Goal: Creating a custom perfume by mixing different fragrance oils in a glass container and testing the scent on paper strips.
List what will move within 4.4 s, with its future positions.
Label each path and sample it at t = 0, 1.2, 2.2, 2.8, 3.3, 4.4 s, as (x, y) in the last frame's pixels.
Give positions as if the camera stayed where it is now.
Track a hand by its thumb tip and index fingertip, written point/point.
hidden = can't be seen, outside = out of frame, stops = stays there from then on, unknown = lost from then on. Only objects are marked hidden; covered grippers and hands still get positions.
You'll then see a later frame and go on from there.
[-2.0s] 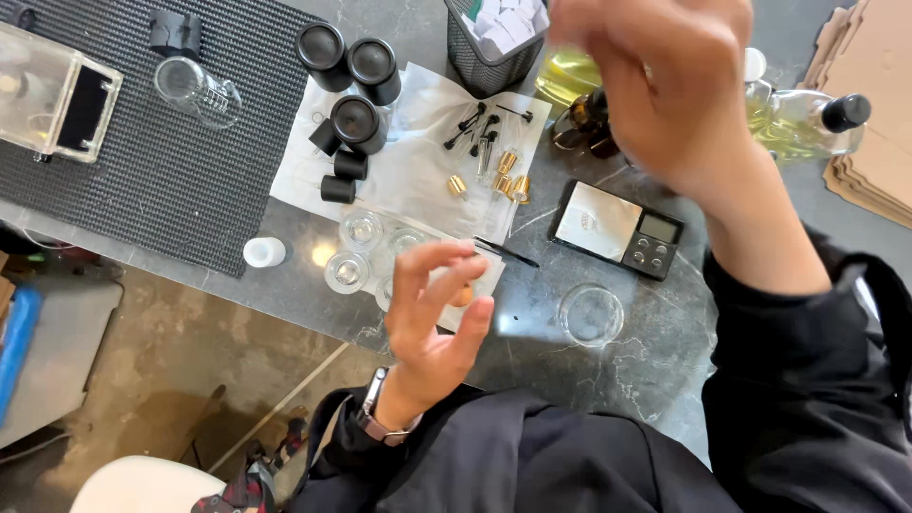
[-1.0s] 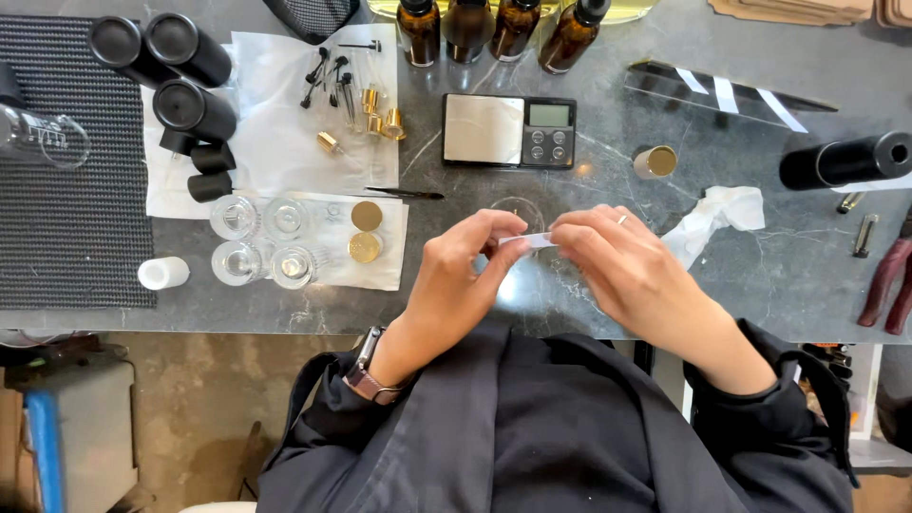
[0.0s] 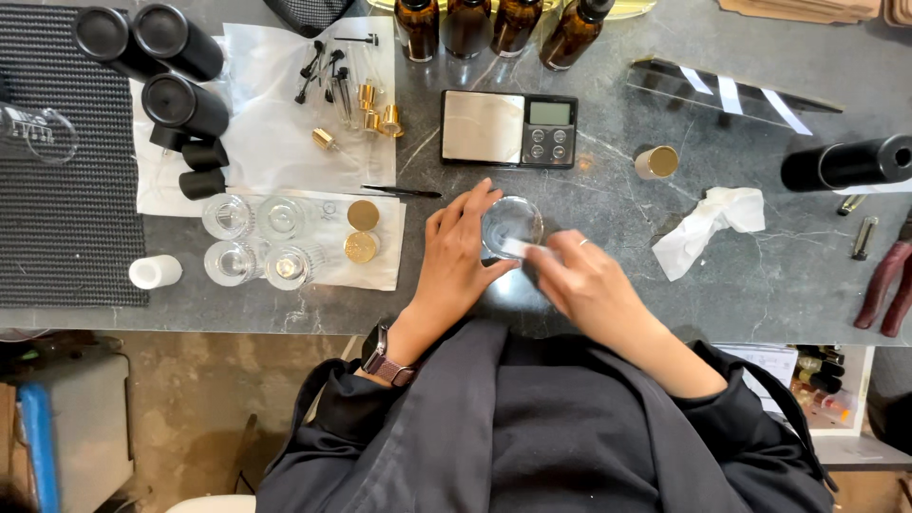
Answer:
white paper scent strip: (519, 248) (528, 238) (513, 231) (514, 219) (531, 232) (518, 242)
right hand: (541, 260)/(527, 246) (550, 255)/(540, 246) (545, 253)/(531, 242) (542, 244)/(530, 233) (554, 240)/(540, 238) (549, 245)/(533, 242)

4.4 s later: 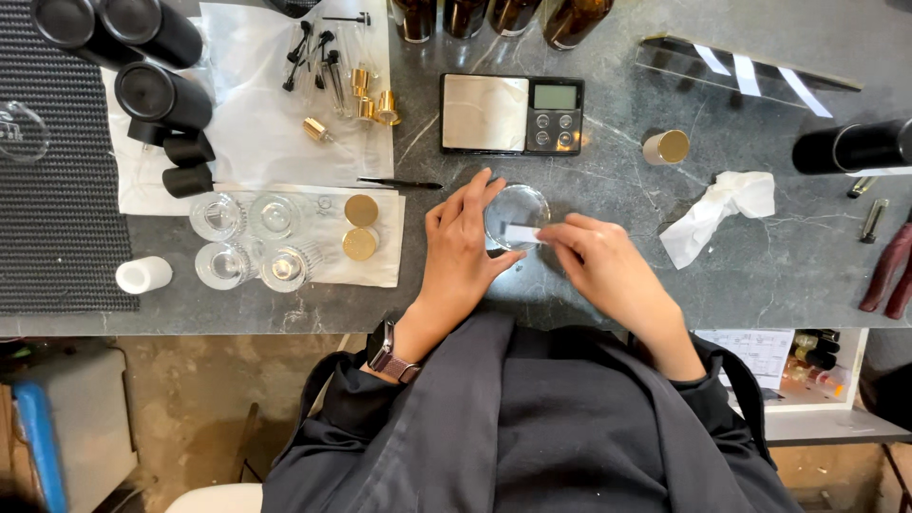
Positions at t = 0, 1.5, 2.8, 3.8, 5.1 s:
white paper scent strip: (524, 234) (533, 224) (524, 228) (541, 223) hidden
right hand: (558, 237)/(540, 234) (555, 229)/(546, 230) (551, 234)/(535, 230) (577, 232)/(557, 229) outside

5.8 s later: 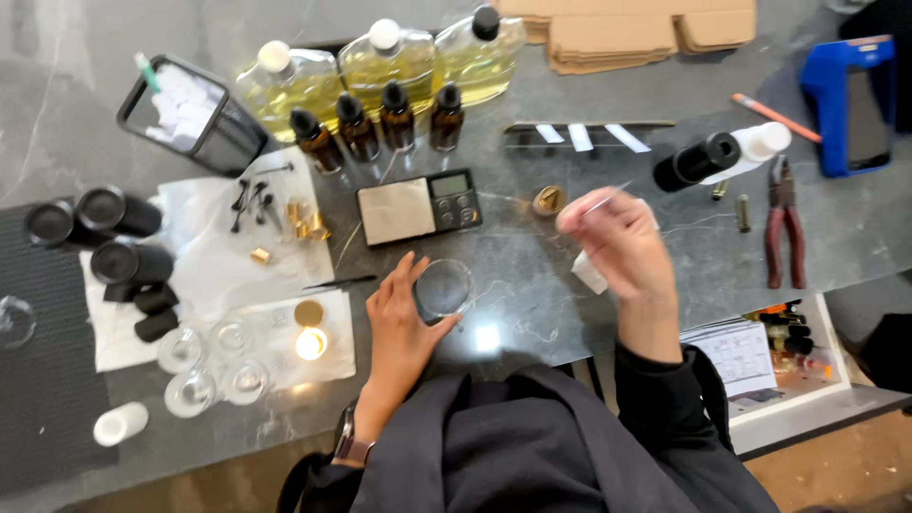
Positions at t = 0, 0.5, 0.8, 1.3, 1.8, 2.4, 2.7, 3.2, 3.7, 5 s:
white paper scent strip: (604, 200) (679, 100) (678, 109) (679, 109) (661, 125) (673, 121) (664, 137) stops
white tissue: (589, 271) (589, 271) (589, 271) (589, 271) (589, 271) (589, 271) (589, 271) (589, 271) (617, 236) (470, 294)
left hand: (455, 325)/(412, 255) (458, 315)/(416, 253) (459, 314)/(415, 253) (460, 314)/(419, 252) (461, 314)/(419, 252) (462, 313)/(419, 253) (462, 313)/(420, 253) (462, 316)/(421, 254) (463, 317)/(426, 253) (422, 284)/(431, 292)
right hand: (579, 214)/(575, 204) (661, 106)/(658, 106) (665, 111)/(655, 114) (671, 112)/(661, 114) (663, 124)/(654, 123) (668, 118)/(665, 122) (668, 134)/(661, 132) (684, 187)/(691, 128) (583, 249)/(611, 216) (496, 305)/(500, 289)

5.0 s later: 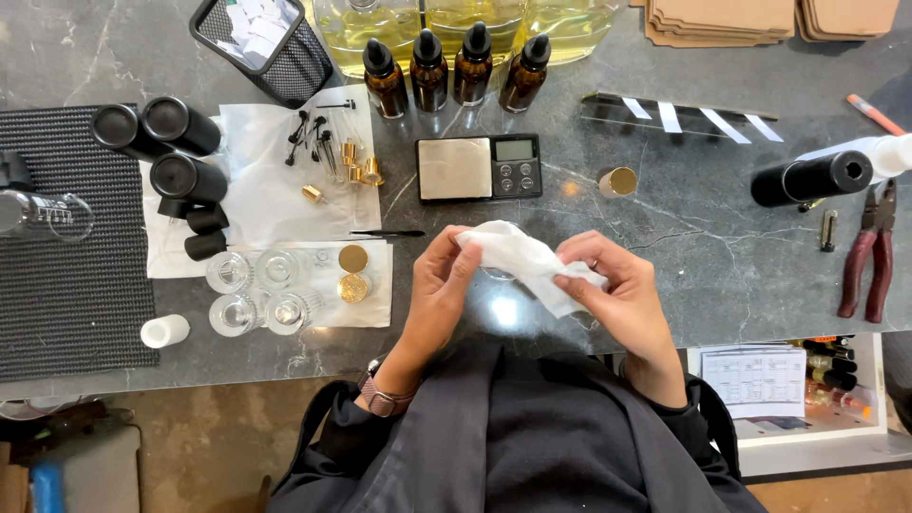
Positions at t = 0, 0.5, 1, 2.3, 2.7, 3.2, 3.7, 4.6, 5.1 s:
white tissue: (527, 262) (548, 252) (544, 265) (556, 308) (552, 319) (508, 304) (520, 242) (518, 246) (509, 228)
left hand: (481, 242)/(488, 253) (520, 282)/(499, 230) (527, 276)/(518, 280) (454, 299)/(477, 303) (538, 301)/(553, 288) (530, 276)/(489, 295) (499, 287)/(477, 205) (496, 286)/(476, 228) (503, 291)/(473, 231)
right hand: (552, 278)/(560, 262) (558, 261)/(573, 257) (547, 287)/(550, 239) (645, 268)/(649, 286) (624, 270)/(634, 301) (504, 315)/(509, 244) (500, 261)/(487, 232) (508, 287)/(489, 254) (511, 240)/(500, 246)

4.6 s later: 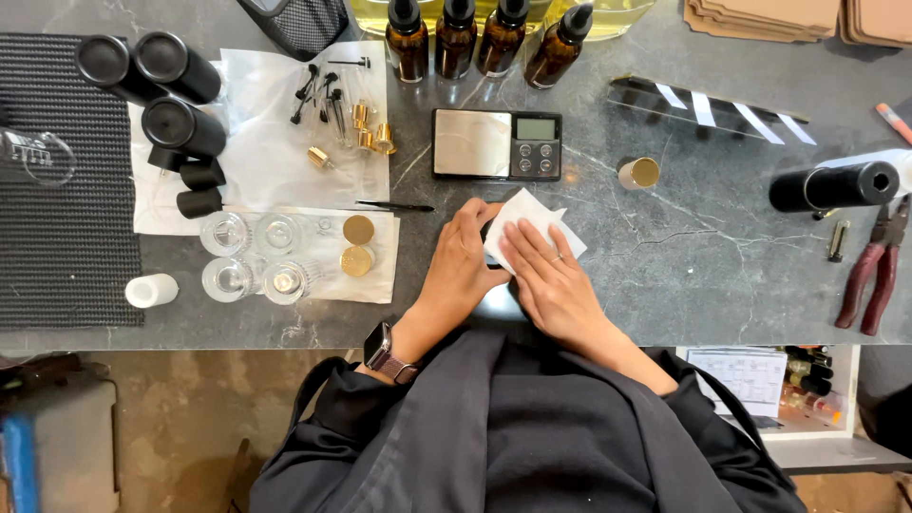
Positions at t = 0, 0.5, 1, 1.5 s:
white tissue: (530, 232) (522, 213) (511, 235) (529, 220)
right hand: (516, 274)/(500, 238) (523, 225)/(511, 230) (518, 234)/(509, 234) (528, 232)/(518, 234)

